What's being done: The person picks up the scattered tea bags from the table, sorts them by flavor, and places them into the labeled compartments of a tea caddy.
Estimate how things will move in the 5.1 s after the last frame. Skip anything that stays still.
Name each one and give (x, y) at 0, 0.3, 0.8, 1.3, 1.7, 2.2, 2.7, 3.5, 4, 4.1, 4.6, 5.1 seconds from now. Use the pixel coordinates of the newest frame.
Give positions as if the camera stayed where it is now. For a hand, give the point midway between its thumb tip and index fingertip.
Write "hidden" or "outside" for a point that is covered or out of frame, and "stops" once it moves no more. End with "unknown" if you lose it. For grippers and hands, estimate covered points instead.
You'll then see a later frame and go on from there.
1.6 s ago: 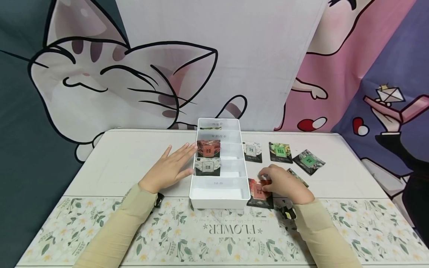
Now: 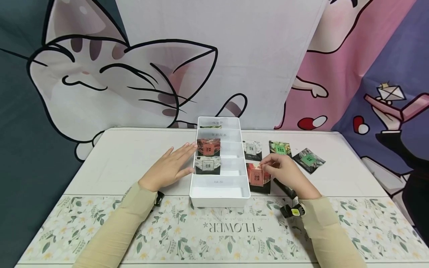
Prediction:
red tea bag: (257, 178) (258, 172) (259, 161) (264, 148) (258, 137) (238, 136) (225, 137) (225, 148) (212, 147) stops
right hand: (262, 167) (262, 162) (268, 151) (274, 136) (267, 124) (243, 122) (227, 124) (221, 138) (217, 142) (217, 143) (234, 137) (252, 134)

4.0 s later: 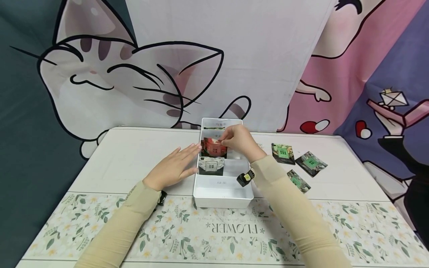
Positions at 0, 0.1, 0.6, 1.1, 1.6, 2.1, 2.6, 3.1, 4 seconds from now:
right hand: (221, 143) (221, 144) (238, 138) (256, 136) (263, 142) (260, 144) (260, 143) (261, 144) (264, 143)

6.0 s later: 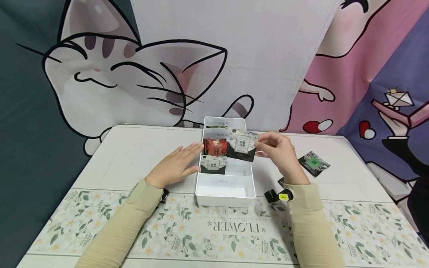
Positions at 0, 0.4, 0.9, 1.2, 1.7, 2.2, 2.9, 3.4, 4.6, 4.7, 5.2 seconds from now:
white tea bag: (242, 145) (230, 150) (217, 161) (215, 162) stops
dark green tea bag: (284, 182) (284, 182) (284, 182) (284, 182) (284, 182) (284, 182) (284, 182) (284, 182) (293, 185) stops
right hand: (256, 142) (244, 149) (230, 159) (227, 162) (232, 160) (243, 155) (272, 154) (283, 161) (304, 185) (305, 190) (304, 183)

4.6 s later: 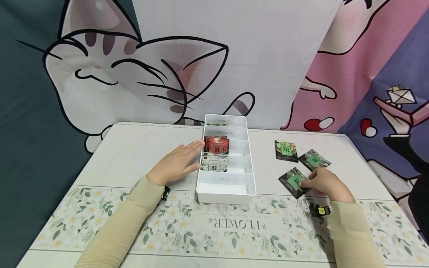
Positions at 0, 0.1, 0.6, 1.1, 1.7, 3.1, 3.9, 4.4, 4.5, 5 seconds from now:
dark green tea bag: (295, 182) (295, 182) (293, 181) (288, 172) (285, 164) (276, 150) (249, 157) (234, 170) (232, 171) (226, 180)
right hand: (305, 183) (305, 188) (305, 181) (298, 168) (295, 158) (286, 143) (258, 148) (243, 161) (240, 164) (232, 173)

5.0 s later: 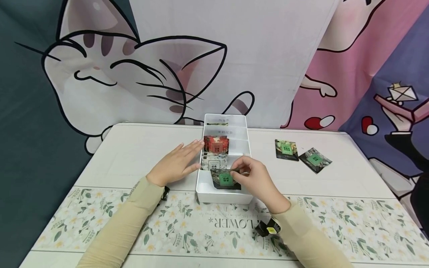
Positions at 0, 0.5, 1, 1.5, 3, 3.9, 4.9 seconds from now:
right hand: (231, 173) (236, 170) (250, 158) (279, 144) (333, 157) (333, 162) (336, 155)

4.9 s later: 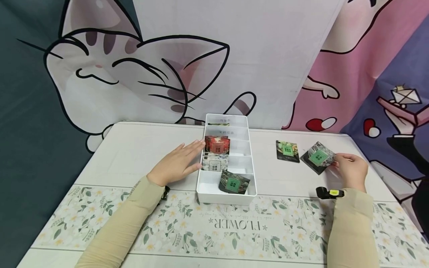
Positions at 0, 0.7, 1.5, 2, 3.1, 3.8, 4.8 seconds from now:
dark green tea bag: (318, 157) (316, 151) (292, 146) (279, 144) (255, 153) (238, 174) (234, 184)
right hand: (337, 157) (335, 147) (311, 140) (298, 139) (273, 148) (254, 167) (248, 174)

